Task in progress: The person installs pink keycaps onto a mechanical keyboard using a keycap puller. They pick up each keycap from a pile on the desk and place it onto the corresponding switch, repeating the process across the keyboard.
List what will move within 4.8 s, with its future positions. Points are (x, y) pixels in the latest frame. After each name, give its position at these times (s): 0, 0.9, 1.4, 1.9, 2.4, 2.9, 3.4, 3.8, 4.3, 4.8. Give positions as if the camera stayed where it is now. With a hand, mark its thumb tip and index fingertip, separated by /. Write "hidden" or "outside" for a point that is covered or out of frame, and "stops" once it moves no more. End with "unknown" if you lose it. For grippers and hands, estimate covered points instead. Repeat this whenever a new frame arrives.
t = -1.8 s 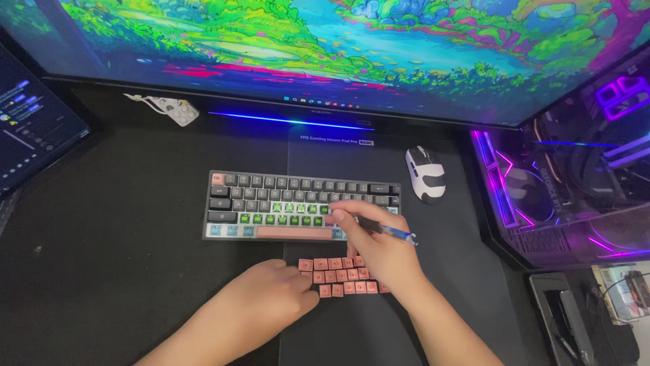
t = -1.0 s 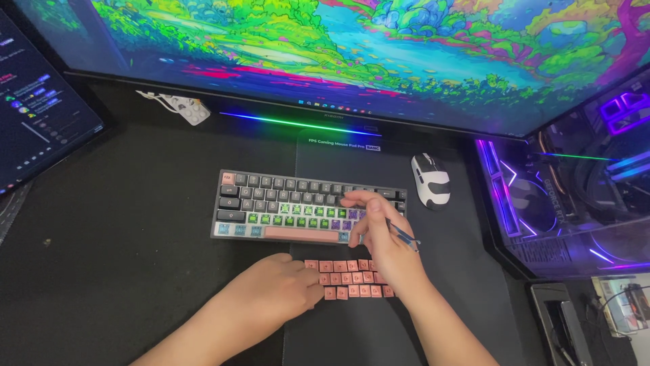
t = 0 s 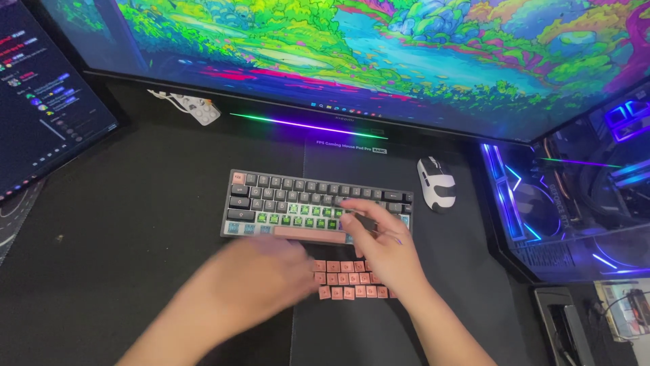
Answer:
black wire keycap puller: (380, 230) (306, 192) (370, 237) (375, 240) (395, 230) (389, 234) (389, 230) (354, 217) (313, 203) (276, 189)
left hand: (310, 283)/(296, 284) (268, 215)/(268, 196) (308, 243)/(326, 224) (313, 261)/(331, 237) (298, 306)/(287, 317) (281, 303)/(289, 312) (302, 301)/(296, 305) (298, 301)/(298, 306) (243, 199)/(243, 197) (242, 202)/(247, 192)
right hand: (345, 220)/(340, 207) (284, 191)/(287, 203) (339, 224)/(323, 227) (346, 227)/(329, 233) (366, 215)/(350, 217) (358, 221)/(342, 225) (374, 214)/(332, 223) (354, 219)/(336, 217) (295, 215)/(291, 213) (267, 201)/(275, 205)

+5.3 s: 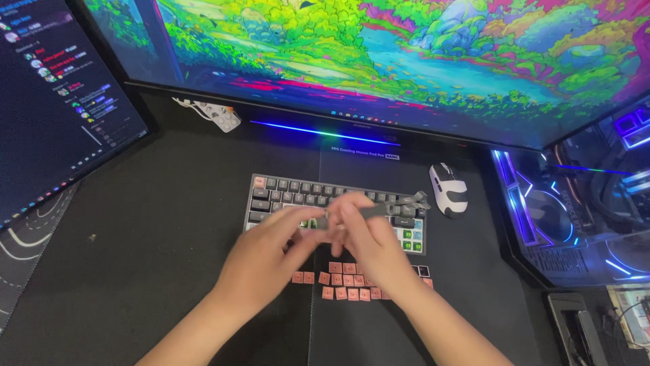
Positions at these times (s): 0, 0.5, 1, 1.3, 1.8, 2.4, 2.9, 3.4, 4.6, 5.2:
black wire keycap puller: (373, 210) (379, 243) (383, 242) (385, 233) (413, 221) (410, 221) (419, 221) (387, 228) (341, 207) (361, 245)
small pink keycap: (321, 223) (332, 242) (325, 263) (321, 275) (313, 298) (319, 294) stops
small pink keycap: hidden hidden hidden hidden hidden hidden hidden hidden (294, 220) (318, 249)
left hand: (318, 236)/(322, 216) (332, 251)/(339, 237) (338, 257)/(348, 239) (336, 260)/(346, 242) (314, 300)/(300, 309) (317, 300)/(306, 303) (311, 303)/(320, 298) (245, 211)/(249, 189) (295, 234)/(297, 211) (313, 255)/(324, 241)
right hand: (345, 204)/(329, 217) (343, 241)/(338, 243) (347, 245)/(343, 248) (363, 229)/(348, 229) (390, 213)/(375, 215) (388, 213)/(372, 214) (405, 207)/(375, 204) (360, 221)/(351, 211) (311, 203)/(302, 209) (333, 241)/(318, 236)

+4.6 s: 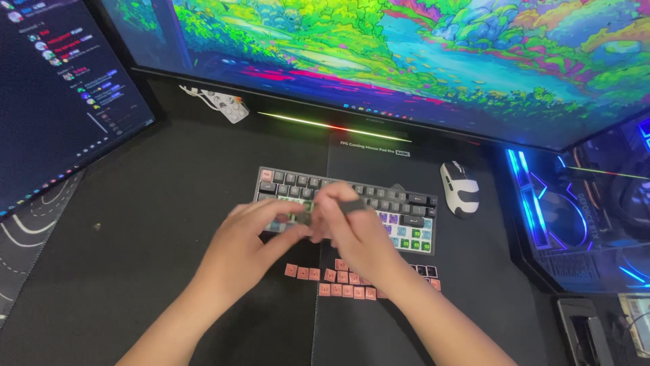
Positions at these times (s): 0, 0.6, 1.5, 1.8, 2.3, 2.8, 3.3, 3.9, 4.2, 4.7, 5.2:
black wire keycap puller: (351, 206) (370, 245) (395, 236) (395, 236) (392, 237) (405, 226) (398, 227) hidden hidden hidden (325, 180)
small pink keycap: (303, 218) (326, 248) hidden hidden (315, 287) stops
left hand: (303, 233)/(306, 209) (321, 254)/(333, 240) (297, 294)/(275, 311) (286, 292)/(293, 305) (288, 295)/(307, 297) (279, 284)/(287, 267) (288, 281)/(286, 272) (246, 221)/(245, 217) (234, 211)/(230, 213) (246, 209)/(239, 198) (282, 215)/(285, 192)
right hand: (321, 201)/(311, 206) (341, 241)/(325, 234) (365, 229)/(348, 228) (365, 230)/(350, 226) (363, 231)/(347, 227) (393, 214)/(355, 218) (384, 214)/(352, 215) (314, 217)/(312, 212) (280, 193)/(284, 197) (256, 196)/(262, 196) (302, 180)/(294, 192)

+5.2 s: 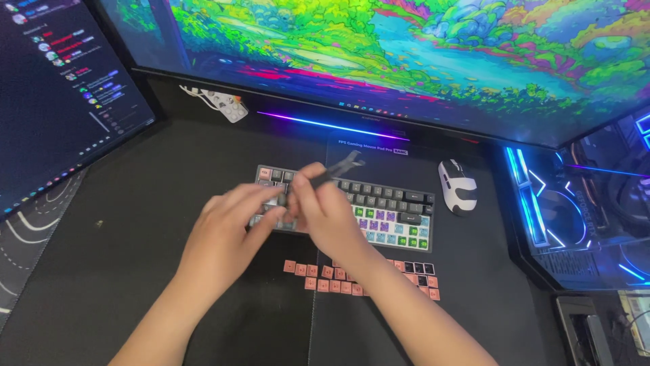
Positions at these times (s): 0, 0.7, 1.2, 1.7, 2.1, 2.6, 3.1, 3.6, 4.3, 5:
black wire keycap puller: (321, 179) (463, 214) (499, 213) (484, 212) (464, 209) (465, 199) (463, 210) (483, 208) (480, 208) (477, 209)
wide pink Caps Lock keycap: (272, 201) hidden hidden hidden hidden hidden hidden (296, 282) stops
left hand: (279, 213)/(282, 190) (305, 301)/(310, 287) (288, 298)/(287, 295) (296, 295)/(291, 293) (317, 281)/(301, 286) (387, 290)/(383, 267) (419, 237)/(419, 214) (451, 310)/(432, 320) (421, 319)/(424, 328) (446, 319)/(435, 322)
right hand: (298, 178)/(290, 190) (436, 200)/(419, 216) (465, 198)/(454, 206) (460, 202)/(454, 231) (443, 204)/(439, 209) (446, 194)/(437, 213) (438, 204)/(422, 217) (461, 198)/(445, 219) (459, 199)/(445, 229) (452, 200)/(446, 224)

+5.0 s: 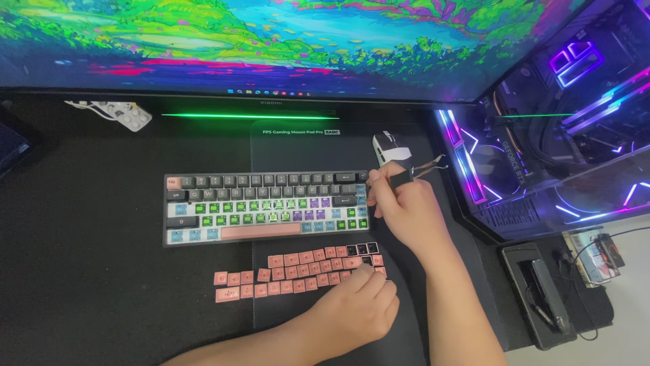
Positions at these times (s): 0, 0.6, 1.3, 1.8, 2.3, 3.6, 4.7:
black wire keycap puller: (400, 179) (404, 179) (374, 185) (374, 177) (379, 174) (395, 179) (360, 174)
medium-width pink keycap: hidden hidden hidden hidden (342, 198) (373, 289) (369, 288)
left hand: (388, 297)/(380, 302) (386, 294)/(381, 298) (396, 299)/(380, 288) (359, 232)/(361, 221) (343, 205)/(344, 189) (357, 291)/(354, 297) (319, 197)/(325, 178)
right hand: (374, 175)/(374, 200) (377, 172)/(375, 181) (353, 178)/(358, 191) (358, 173)/(363, 180) (361, 166)/(358, 187) (374, 169)/(369, 182) (344, 166)/(343, 177)

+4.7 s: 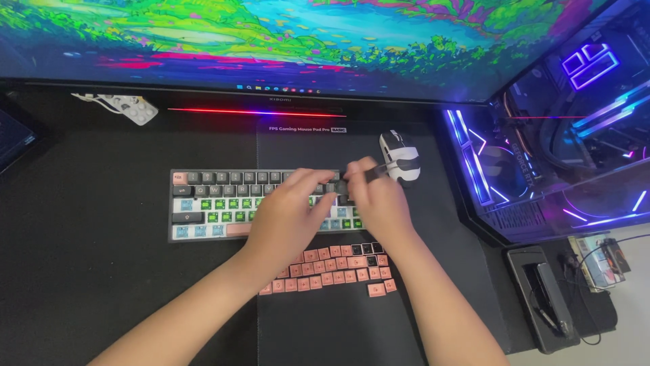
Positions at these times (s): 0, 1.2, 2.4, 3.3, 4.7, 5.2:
black wire keycap puller: (370, 175) (401, 182) (394, 190) (362, 193) (365, 212) (381, 204)
small pink keycap: (333, 189) hidden (363, 294) hidden (361, 292) (361, 292)
left hand: (329, 198)/(335, 179) (355, 230)/(365, 216) (360, 303)/(356, 296) (367, 304)/(352, 288) (311, 227)/(316, 209) (333, 352)/(330, 330)
right hand: (354, 167)/(351, 177) (372, 169)/(362, 178) (379, 173)/(354, 179) (345, 183)/(346, 187) (332, 203)/(320, 206) (353, 188)/(338, 194)

